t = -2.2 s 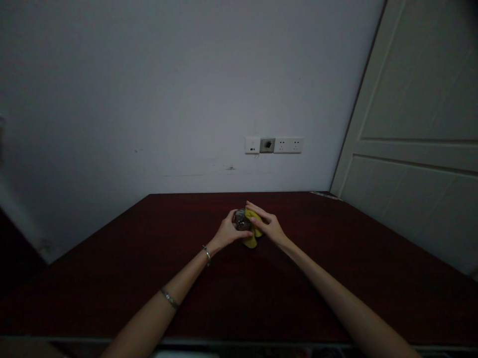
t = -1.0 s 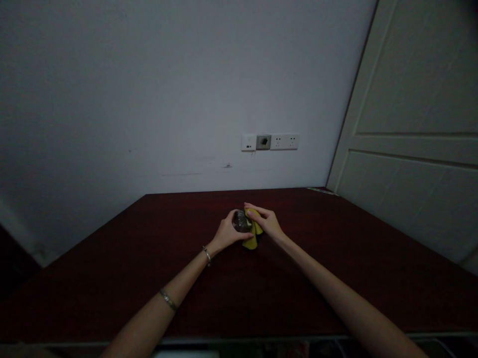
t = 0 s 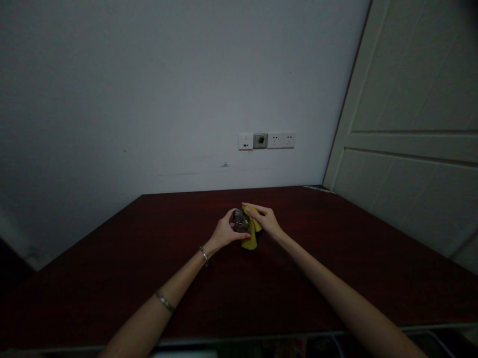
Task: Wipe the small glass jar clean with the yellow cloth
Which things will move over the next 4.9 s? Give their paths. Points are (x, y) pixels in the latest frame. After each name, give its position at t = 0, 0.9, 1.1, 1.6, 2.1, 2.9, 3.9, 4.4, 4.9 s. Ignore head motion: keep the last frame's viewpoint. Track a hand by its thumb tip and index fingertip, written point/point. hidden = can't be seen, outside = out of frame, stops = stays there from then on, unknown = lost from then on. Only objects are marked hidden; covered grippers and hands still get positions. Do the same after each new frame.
yellow cloth: (252, 230) (253, 229) (249, 221) (252, 220) (254, 224) stops
left hand: (249, 237)/(241, 211) (251, 239)/(242, 212) (250, 238)/(241, 211) (252, 239)/(243, 212) (254, 242)/(244, 212) (252, 234)/(245, 212) (253, 225)/(248, 217) (254, 228)/(249, 215) (254, 231)/(249, 215)
right hand: (247, 211)/(243, 205) (246, 213)/(241, 207) (244, 222)/(237, 215) (245, 218)/(239, 211) (245, 214)/(240, 210) (251, 206)/(246, 201) (248, 214)/(244, 208) stops

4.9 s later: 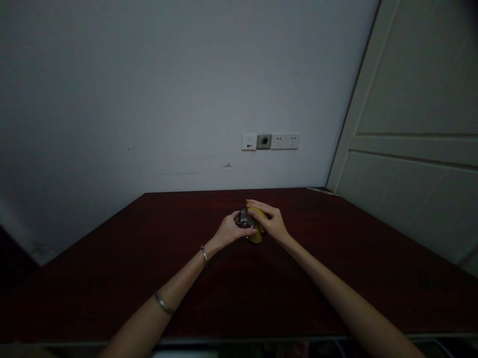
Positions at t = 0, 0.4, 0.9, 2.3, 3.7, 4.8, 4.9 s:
left hand: (256, 232)/(251, 215) (256, 236)/(250, 216) (258, 237)/(251, 215) (257, 233)/(253, 217) (249, 236)/(244, 209) stops
right hand: (251, 213)/(246, 206) (249, 211)/(244, 207) (245, 216)/(240, 213) (257, 209)/(247, 206) (242, 224)/(246, 201) (250, 211)/(245, 205) (249, 214)/(243, 207)

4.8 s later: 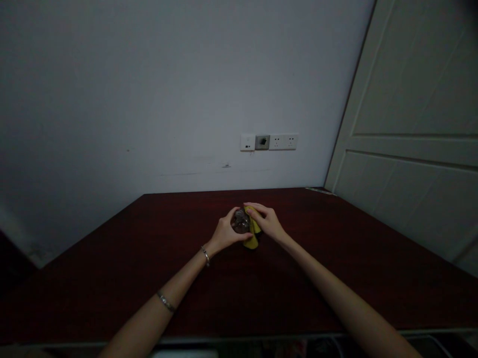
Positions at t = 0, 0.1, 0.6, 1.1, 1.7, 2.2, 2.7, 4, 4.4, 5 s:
yellow cloth: (252, 228) (252, 226) (254, 226) (253, 222) (251, 219) (251, 218) (252, 219) (254, 220) (255, 220) (251, 218)
right hand: (249, 211)/(243, 206) (248, 215)/(241, 207) (247, 213)/(246, 208) (246, 217)/(246, 214) (245, 219)/(244, 216) (246, 220)/(243, 217) (245, 216)/(243, 214) (248, 217)/(247, 214) (248, 215)/(248, 211) (245, 221)/(243, 218)

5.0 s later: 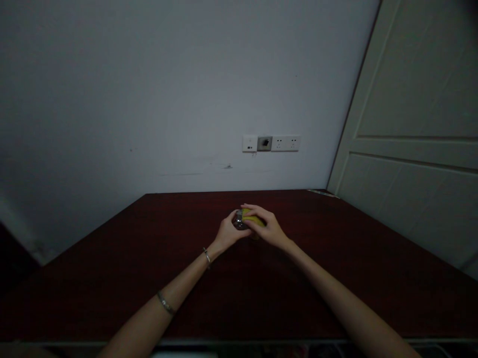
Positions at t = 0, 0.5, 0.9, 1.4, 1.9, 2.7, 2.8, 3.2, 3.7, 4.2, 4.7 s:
small glass jar: (239, 220) (246, 225) (240, 224) (249, 225) (243, 218) (244, 218) (245, 219) (241, 220) (242, 223) (240, 220) (244, 222)
yellow cloth: (252, 219) (256, 224) (249, 223) (261, 229) (256, 224) (255, 223) (255, 223) (252, 226) (256, 228) stops
left hand: (252, 231)/(244, 212) (257, 239)/(247, 212) (253, 235)/(248, 214) (261, 240)/(253, 213) (254, 223)/(251, 215) (251, 238)/(247, 209) (252, 241)/(244, 206) (251, 238)/(244, 212) stops
right hand: (247, 222)/(244, 219) (248, 216)/(246, 213) (244, 227)/(240, 225) (256, 208)/(253, 206) (253, 225)/(248, 200) (246, 223)/(250, 198) (246, 222)/(250, 199) (243, 228)/(246, 202) (249, 215)/(243, 210) (248, 217)/(243, 213) (250, 211)/(245, 208)

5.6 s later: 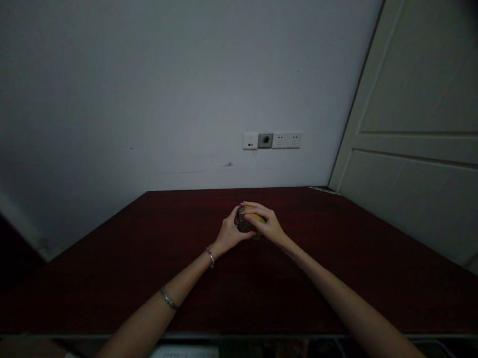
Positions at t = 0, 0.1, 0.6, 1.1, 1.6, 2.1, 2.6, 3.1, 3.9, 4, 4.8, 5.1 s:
left hand: (255, 234)/(242, 206) (256, 237)/(244, 207) (252, 234)/(242, 207) (253, 236)/(243, 207) (254, 238)/(245, 208) (256, 231)/(246, 210) (256, 230)/(248, 211) (257, 231)/(249, 211) (255, 235)/(248, 212) (256, 236)/(248, 212) (260, 241)/(252, 213) (256, 237)/(250, 218)
right hand: (248, 216)/(243, 214) (250, 212)/(245, 210) (245, 219)/(240, 216) (245, 218)/(239, 213) (246, 219)/(239, 215) (249, 212)/(246, 209) (252, 211)/(248, 207) (252, 208)/(248, 205) (245, 224)/(238, 220) (244, 223)/(238, 219) (247, 213)/(244, 211) (245, 225)/(238, 224)

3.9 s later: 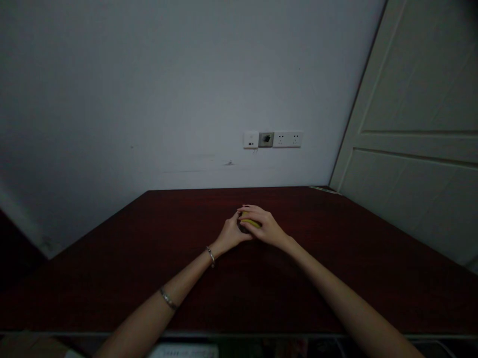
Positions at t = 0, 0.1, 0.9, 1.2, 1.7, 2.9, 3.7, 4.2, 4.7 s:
yellow cloth: (252, 223) (252, 221) (260, 225) (251, 225) (259, 223) (252, 220) (256, 232) (254, 230) (253, 224)
left hand: (255, 235)/(248, 211) (256, 235)/(248, 212) (261, 241)/(252, 213) (256, 237)/(250, 217) (257, 229)/(251, 214) (253, 229)/(248, 216) (257, 231)/(251, 215) (255, 225)/(250, 215) (250, 219)/(249, 219)
right hand: (245, 223)/(238, 219) (245, 223)/(238, 219) (247, 213)/(244, 210) (245, 225)/(238, 223) (250, 219)/(245, 216) (245, 221)/(239, 217) (251, 208)/(246, 206) (250, 212)/(245, 208) (246, 233)/(246, 200)

